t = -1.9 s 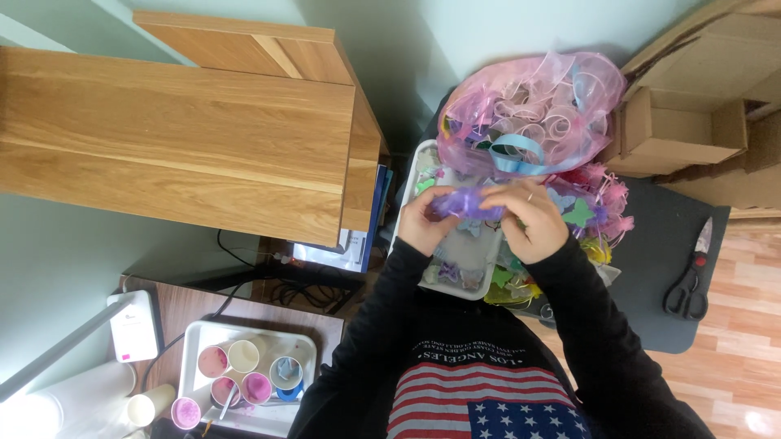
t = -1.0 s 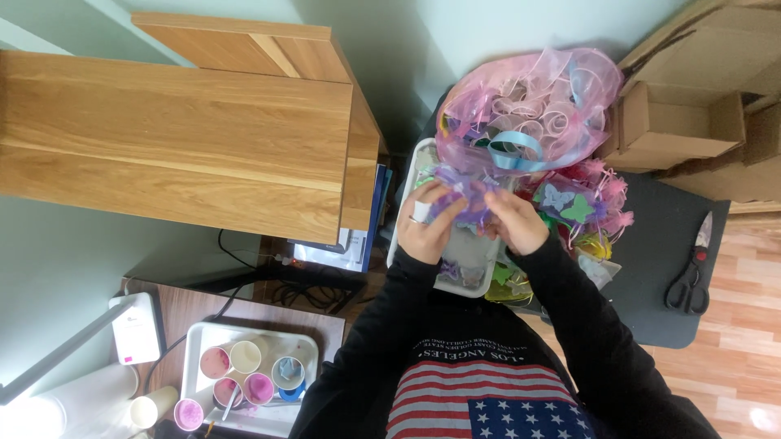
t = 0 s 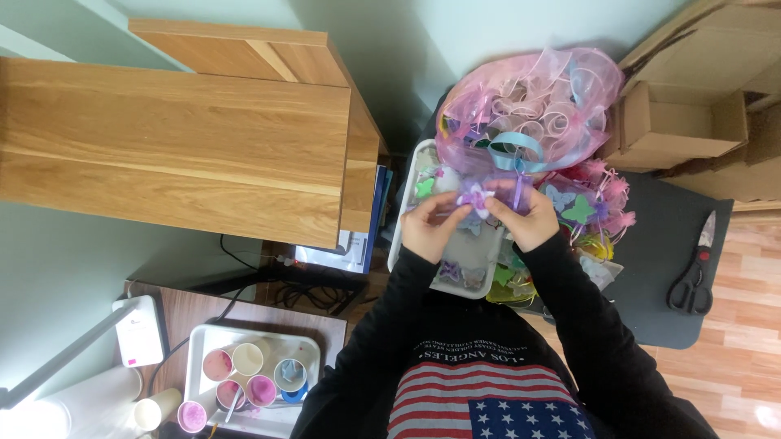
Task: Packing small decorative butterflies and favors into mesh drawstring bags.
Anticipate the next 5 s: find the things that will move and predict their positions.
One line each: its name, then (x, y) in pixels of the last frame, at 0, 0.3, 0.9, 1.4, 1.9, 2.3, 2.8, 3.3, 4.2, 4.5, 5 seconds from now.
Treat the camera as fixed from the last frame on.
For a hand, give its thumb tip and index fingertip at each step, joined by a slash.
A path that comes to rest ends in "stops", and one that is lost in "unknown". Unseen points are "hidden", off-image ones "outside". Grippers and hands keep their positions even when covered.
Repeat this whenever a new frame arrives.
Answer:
purple mesh drawstring bag: (482, 198) (479, 198) (473, 207) (429, 206) (427, 212) (426, 206) (436, 206) (442, 213) (446, 213) (453, 210) (459, 210)
white and pink butterfly: (473, 199) (485, 200) (463, 226) (414, 221) (412, 226) (410, 220) (421, 221) (432, 228) hidden hidden hidden
lavender butterfly: hidden hidden hidden hidden hidden (484, 188) (479, 195) (467, 210) (441, 210) (442, 208) (448, 208)
left hand: (466, 211)/(458, 193) (451, 205)/(453, 206) (457, 207)/(469, 198) (397, 196)/(418, 192) (391, 196)/(418, 194) (391, 191)/(417, 190) (404, 193)/(428, 190) (430, 205)/(439, 191) (458, 224)/(455, 196) stops
right hand: (490, 201)/(489, 187) (492, 205)/(490, 186) (484, 211)/(483, 201) (485, 196)/(485, 188) (487, 209)/(475, 184) (486, 204)/(483, 175) (488, 204)/(493, 174) (472, 214)/(480, 201) (459, 204)/(467, 200) (478, 191)/(484, 190) (491, 197)/(484, 177)

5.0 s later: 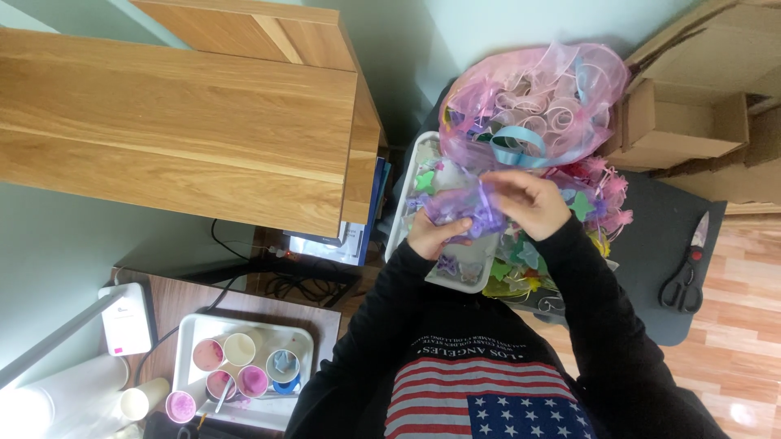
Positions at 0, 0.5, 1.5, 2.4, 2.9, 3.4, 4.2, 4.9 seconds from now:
purple mesh drawstring bag: (465, 210) (469, 204) (479, 216) (514, 188) (529, 203) (617, 190) (618, 171) (609, 168)
white and pink butterfly: hidden hidden (483, 240) hidden hidden (580, 204) (576, 216) (573, 226)
lavender butterfly: (454, 207) (467, 203) (476, 221) hidden hidden hidden hidden hidden
left hand: (468, 223)/(466, 193) (467, 218)/(462, 189) (460, 205)/(463, 192) (449, 171)/(461, 170) (520, 181)/(530, 178) (544, 204)/(539, 180) (530, 186)/(528, 177) (469, 151)/(444, 113)
right hand: (498, 197)/(492, 177) (506, 181)/(502, 175) (507, 215)/(505, 199) (572, 218)/(568, 204) (498, 233)/(509, 195) (606, 194)/(607, 189) (573, 177)/(602, 159) (473, 142)/(479, 129)

